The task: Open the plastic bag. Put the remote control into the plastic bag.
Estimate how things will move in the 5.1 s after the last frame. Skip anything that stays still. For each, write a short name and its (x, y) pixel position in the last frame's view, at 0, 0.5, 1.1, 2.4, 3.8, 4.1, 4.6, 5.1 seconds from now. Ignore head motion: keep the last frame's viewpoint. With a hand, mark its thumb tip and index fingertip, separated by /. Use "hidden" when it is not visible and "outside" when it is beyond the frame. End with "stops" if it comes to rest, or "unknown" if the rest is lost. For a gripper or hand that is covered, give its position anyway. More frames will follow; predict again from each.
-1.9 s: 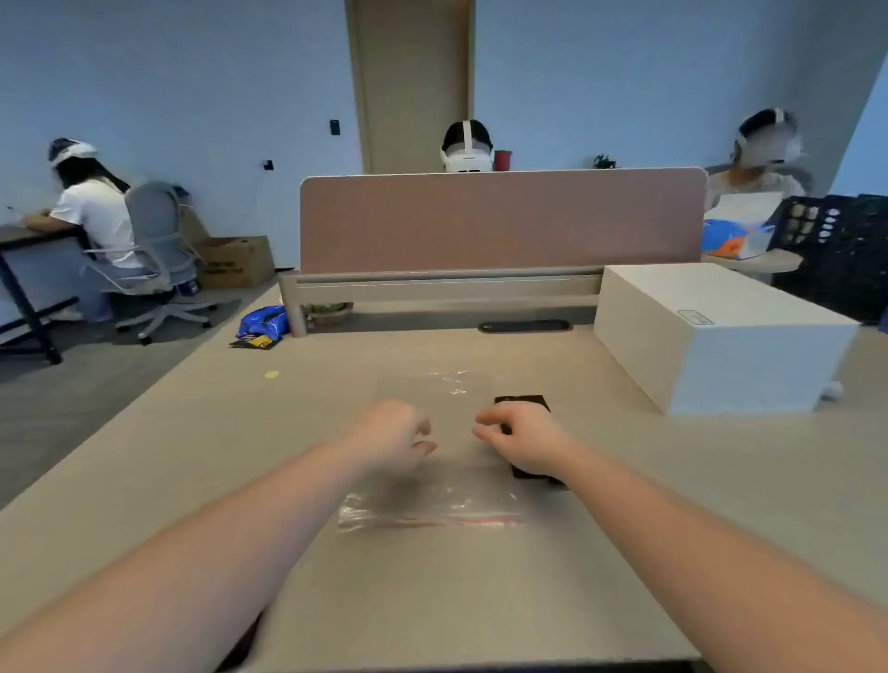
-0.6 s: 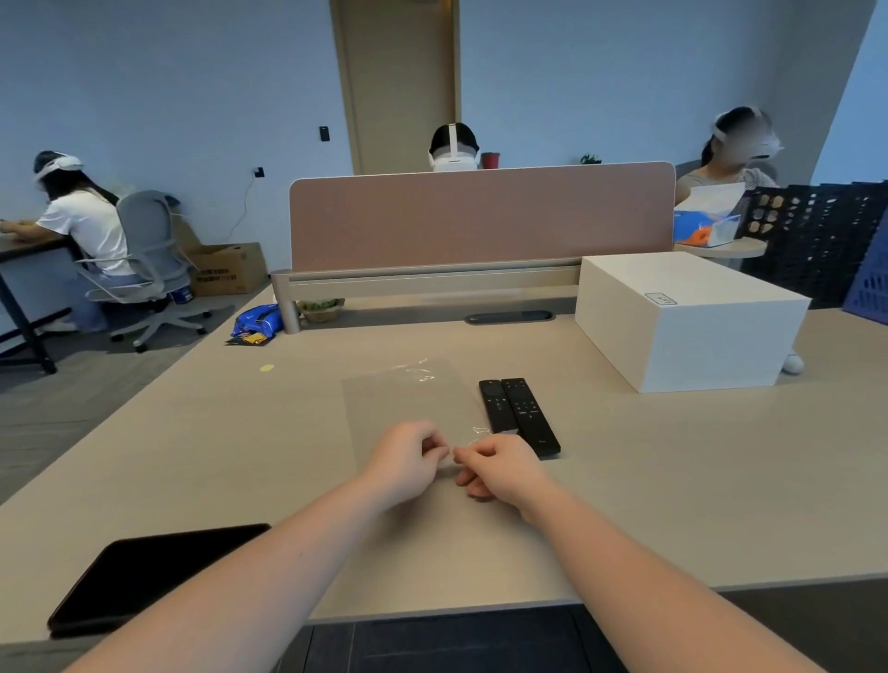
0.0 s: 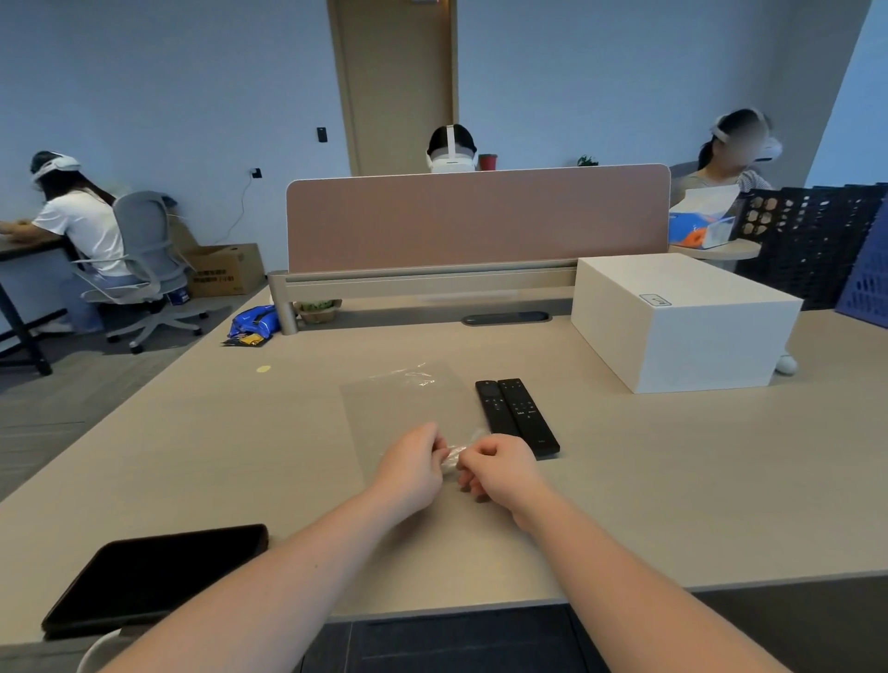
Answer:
clear plastic zip bag: (409, 420) (414, 419) (416, 425) (417, 426) (422, 421) (416, 419) (443, 417) (437, 420)
black remote control: (494, 409) (494, 409) (494, 409) (496, 413) (450, 387) (452, 427) (429, 423) (412, 423)
left hand: (441, 446)/(443, 450) (444, 459)/(448, 463) (394, 404)/(398, 408) (374, 425)/(390, 415) (377, 393)/(385, 401) (375, 379)/(382, 388) (416, 398)/(424, 410) (418, 418)/(425, 436)
right hand: (467, 463)/(459, 470) (455, 456)/(455, 475) (469, 468)/(468, 479) (503, 440)/(506, 435) (475, 409)/(466, 408) (479, 442)/(467, 440) (423, 430)/(415, 423) (411, 454)/(431, 457)

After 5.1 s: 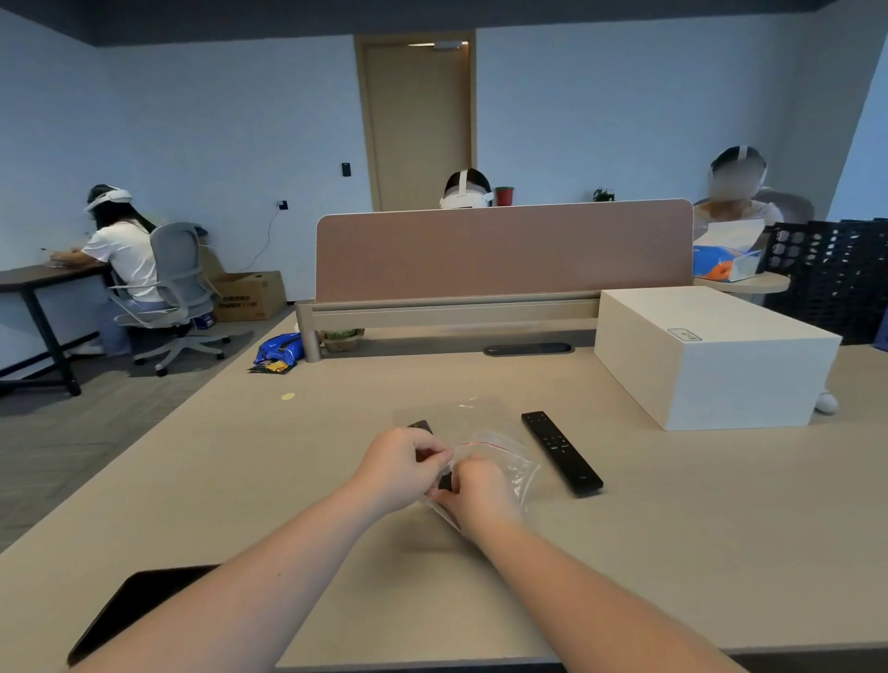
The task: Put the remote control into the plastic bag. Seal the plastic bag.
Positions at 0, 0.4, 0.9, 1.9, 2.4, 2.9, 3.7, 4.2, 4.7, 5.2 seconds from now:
clear plastic zip bag: (463, 455) (464, 453) (472, 461) (482, 454) (486, 456) (475, 445) (465, 452) (467, 457) (477, 446) (469, 456)
black remote control: (434, 455) (419, 433) (416, 425) (414, 422) (415, 420) (416, 419) (422, 426) (422, 437) (424, 445) (422, 445)
black remote control: (562, 452) (562, 452) (562, 452) (569, 408) (552, 470) (480, 452) (454, 433) (452, 436) (454, 441) (453, 444)
left hand: (445, 452)/(452, 471) (441, 458)/(450, 468) (449, 445)/(459, 460) (460, 440)/(461, 468) (467, 424)/(466, 455) (469, 432)/(461, 463) (463, 447)/(456, 465) (447, 477)/(438, 490) (427, 490)/(413, 499) (408, 530)/(394, 521)
right hand: (436, 488)/(458, 494) (437, 490)/(434, 496) (517, 457)/(502, 455) (592, 421)/(584, 403) (577, 468)/(560, 474) (482, 471)/(491, 448) (511, 455)/(508, 460) (561, 475)/(549, 488) (584, 467)/(569, 473) (572, 481)/(545, 470)

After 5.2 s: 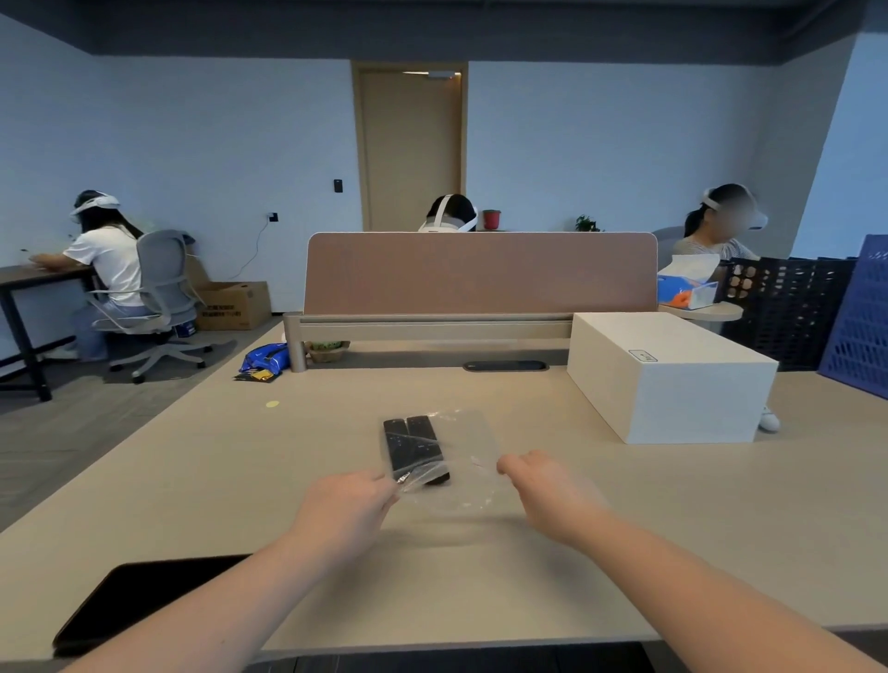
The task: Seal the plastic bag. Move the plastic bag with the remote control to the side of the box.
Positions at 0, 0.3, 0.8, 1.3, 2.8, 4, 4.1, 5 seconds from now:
clear plastic zip bag: (443, 461) (443, 459) (442, 461) (444, 459) (437, 457) (447, 479) (449, 478) (476, 443)
black remote control: (400, 450) (401, 450) (399, 449) (398, 450) (397, 450) (400, 452) (401, 452) (440, 420)
black remote control: (427, 448) (427, 448) (426, 447) (424, 448) (424, 451) (427, 452) (428, 452) (463, 423)
left hand: (383, 529)/(370, 520) (346, 555)/(358, 526) (393, 526)/(380, 518) (392, 516)/(384, 515) (378, 525)/(373, 518) (400, 537)/(375, 522) (391, 506)/(366, 511) (463, 450)/(445, 428)
right hand: (535, 485)/(511, 475) (531, 482)/(511, 475) (430, 504)/(429, 485) (423, 522)/(437, 523) (495, 543)/(488, 528) (566, 518)/(537, 512) (568, 513)/(531, 498) (525, 441)/(512, 422)

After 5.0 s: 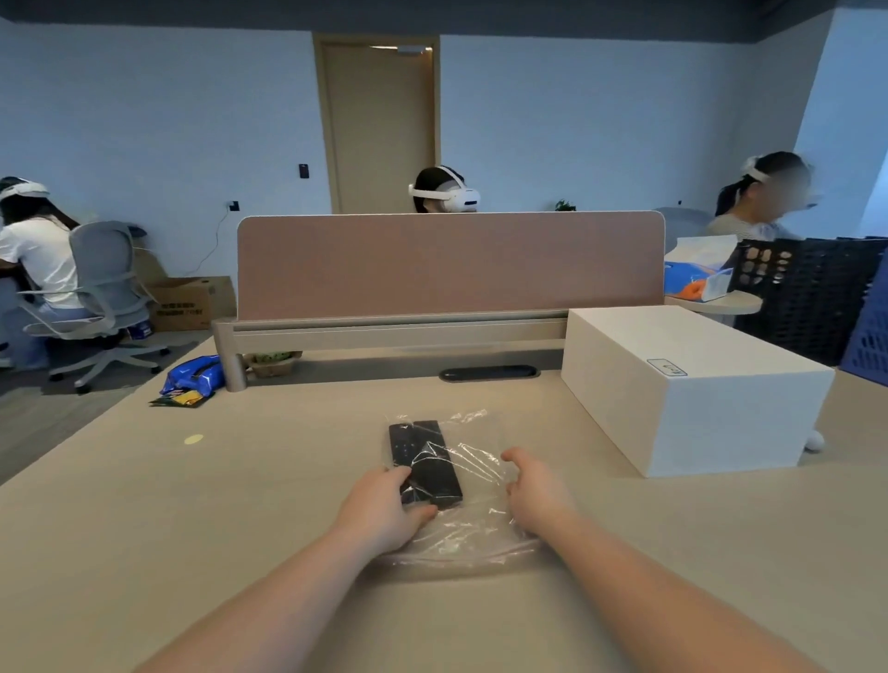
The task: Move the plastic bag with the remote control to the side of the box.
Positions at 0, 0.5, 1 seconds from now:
clear plastic zip bag: (455, 488) (526, 439) (534, 428)
black remote control: (407, 459) (488, 416) (502, 406)
black remote control: (437, 462) (512, 416) (526, 406)
left hand: (438, 502)/(414, 468) (514, 444)/(492, 425) (525, 433)/(501, 410)
right hand: (519, 483)/(500, 455) (595, 433)/(576, 421) (594, 423)/(582, 406)

